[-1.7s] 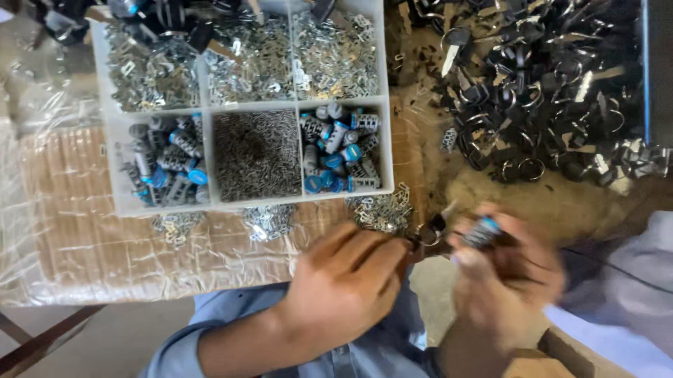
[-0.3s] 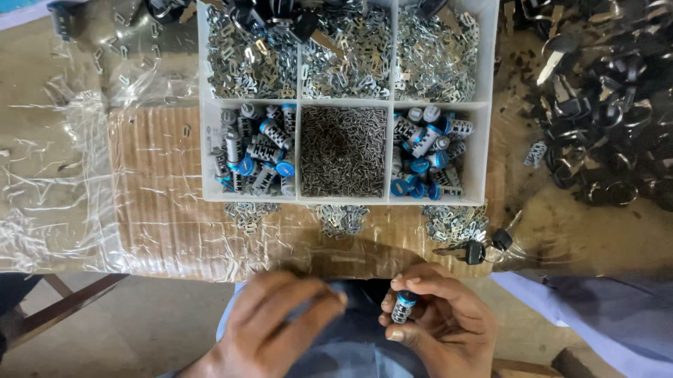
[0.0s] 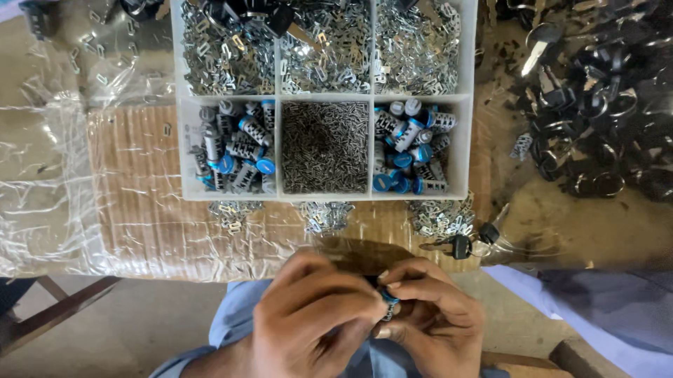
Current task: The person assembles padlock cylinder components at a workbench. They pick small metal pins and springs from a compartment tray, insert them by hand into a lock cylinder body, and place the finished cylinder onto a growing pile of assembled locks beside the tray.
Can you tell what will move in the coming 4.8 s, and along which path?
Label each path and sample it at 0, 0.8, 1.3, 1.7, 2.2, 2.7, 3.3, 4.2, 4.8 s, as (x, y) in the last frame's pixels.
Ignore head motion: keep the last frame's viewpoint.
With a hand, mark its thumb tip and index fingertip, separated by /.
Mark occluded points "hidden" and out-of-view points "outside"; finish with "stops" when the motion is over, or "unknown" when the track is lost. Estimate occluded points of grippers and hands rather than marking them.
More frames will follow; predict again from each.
grey lock cylinder with blue cap: (388, 302) (431, 321) (411, 310) (388, 314) (418, 318) (395, 305) (357, 329) (352, 311) (365, 298)
left hand: (367, 318)/(361, 314) (394, 258)/(392, 216) (373, 310)/(384, 286) (365, 332)/(373, 320) (369, 281)/(372, 249) (364, 323)/(372, 318) (335, 330)/(343, 319) (296, 277)/(262, 221) (339, 322)/(333, 319)
right hand: (379, 327)/(392, 288) (417, 343)/(438, 306) (401, 331)/(420, 296) (383, 333)/(393, 299) (406, 338)/(422, 301) (387, 333)/(401, 289) (363, 339)/(353, 318) (344, 328)/(349, 295) (359, 330)/(366, 283)

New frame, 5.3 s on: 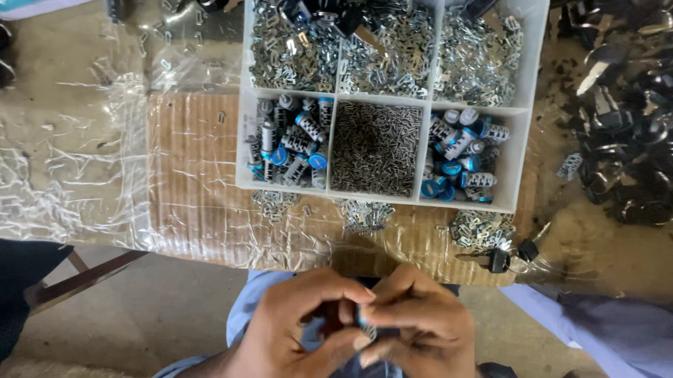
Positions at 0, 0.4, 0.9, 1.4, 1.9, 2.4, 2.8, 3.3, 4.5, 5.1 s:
grey lock cylinder with blue cap: (366, 323) (387, 321) (415, 310) (400, 339) (438, 322) (413, 317) (568, 318) (381, 294) hidden hidden
pair of black-headed keys on a ring: (512, 256) (512, 256) (512, 256) (512, 256) (512, 256) (512, 256) (519, 255) (306, 269) hidden hidden
grey lock cylinder with blue cap: hidden hidden hidden hidden hidden hidden hidden hidden (464, 128) (435, 147)
left hand: (356, 333)/(356, 307) (302, 285)/(302, 269) (414, 333)/(410, 321) (387, 338)/(407, 334) (387, 302)/(405, 285) (396, 338)/(412, 325) (476, 286)/(500, 260) (342, 284)/(329, 269) (385, 157)/(381, 147) (393, 169)/(387, 157)
right hand: (370, 336)/(369, 315) (375, 341)/(388, 307) (410, 331)/(425, 294) (395, 343)/(402, 321) (425, 337)/(446, 304) (408, 337)/(424, 303) (570, 339)/(570, 318) (399, 304)/(402, 290) (461, 134)/(450, 109) (434, 160)/(445, 122)

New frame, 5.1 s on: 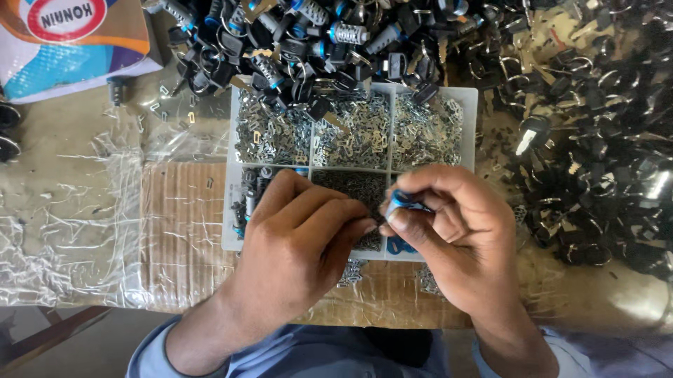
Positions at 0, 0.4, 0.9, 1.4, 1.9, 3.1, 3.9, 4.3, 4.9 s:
grey lock cylinder with blue cap: (397, 206) (394, 210) (393, 225) (387, 222) (392, 210) (393, 220) (399, 203) (394, 214) (392, 203)
left hand: (364, 225)/(357, 214) (362, 219)/(363, 204) (369, 224)/(364, 212) (379, 229)/(363, 213) (364, 224)/(365, 209) (372, 224)/(359, 212) (367, 213)/(364, 204) (371, 225)/(369, 206) (104, 89)/(83, 65)
right hand: (398, 216)/(404, 185) (389, 227)/(399, 183) (392, 239)/(408, 213) (385, 233)/(400, 212) (392, 227)/(405, 193) (393, 233)/(406, 210) (394, 222)/(414, 187) (396, 228)/(409, 197) (388, 220)/(403, 187)

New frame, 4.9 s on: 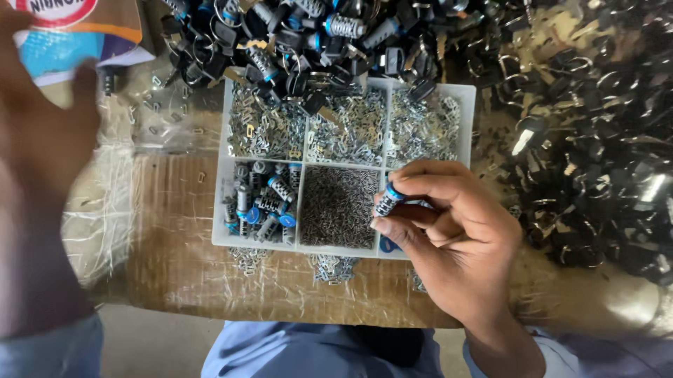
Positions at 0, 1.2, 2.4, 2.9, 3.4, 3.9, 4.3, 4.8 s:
grey lock cylinder with blue cap: (387, 202) (386, 197) (379, 199) (374, 201) (373, 205) (375, 202) (388, 195) (387, 205)
colourful Konain booklet: (69, 29) outside hidden hidden hidden hidden hidden hidden
left hand: (97, 78)/(76, 54) (72, 23)/outside (286, 212)/(285, 178) (268, 195)/(266, 163) (241, 163)/(238, 133) (208, 120)/(203, 91) (327, 225)/(334, 206) (361, 225)/(359, 208)
right hand: (383, 218)/(399, 186) (381, 215)/(396, 182) (375, 217)/(387, 184) (370, 222)/(381, 186) (370, 226)/(380, 192) (370, 227)/(384, 191) (384, 218)/(394, 172) (387, 221)/(398, 190)

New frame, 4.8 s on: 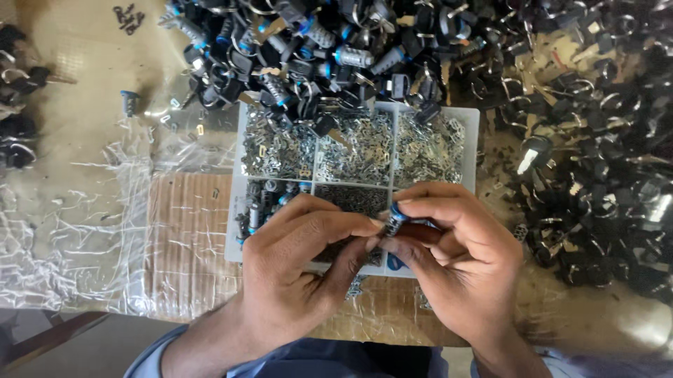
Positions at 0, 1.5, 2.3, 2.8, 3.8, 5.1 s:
grey lock cylinder with blue cap: (393, 222) (398, 221) (394, 226) (392, 239) (390, 236) (393, 242)
left hand: (368, 242)/(367, 226) (368, 230)/(356, 212) (363, 241)/(366, 222) (374, 240)/(346, 226) (372, 239)/(342, 227) (377, 254)/(350, 237)
right hand: (394, 238)/(404, 207) (395, 237)/(410, 205) (395, 241)/(411, 212) (387, 253)/(405, 230) (382, 254)/(398, 230) (382, 252)/(405, 238)

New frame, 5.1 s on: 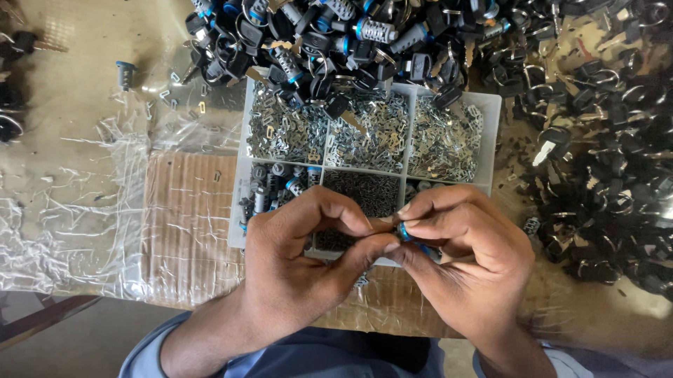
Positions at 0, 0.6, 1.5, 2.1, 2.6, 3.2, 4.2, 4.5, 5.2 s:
grey lock cylinder with blue cap: (402, 232) (389, 231) (429, 350) (629, 366) (530, 338) (396, 375) (369, 366) (344, 368) (347, 367)
left hand: (386, 244)/(358, 225) (373, 245)/(357, 213) (562, 89)/(580, 84) (459, 331)/(474, 319) (340, 330)/(352, 317) (336, 337)/(354, 310) outside/(347, 371) outside/(327, 370) (305, 309)/(292, 268)
right hand: (390, 242)/(416, 228) (392, 230)/(403, 208) (424, 366)/(445, 344) (605, 370)/(668, 359) (514, 356)/(553, 334) outside/(402, 357) outside/(376, 346) outside/(349, 354) outside/(350, 346)

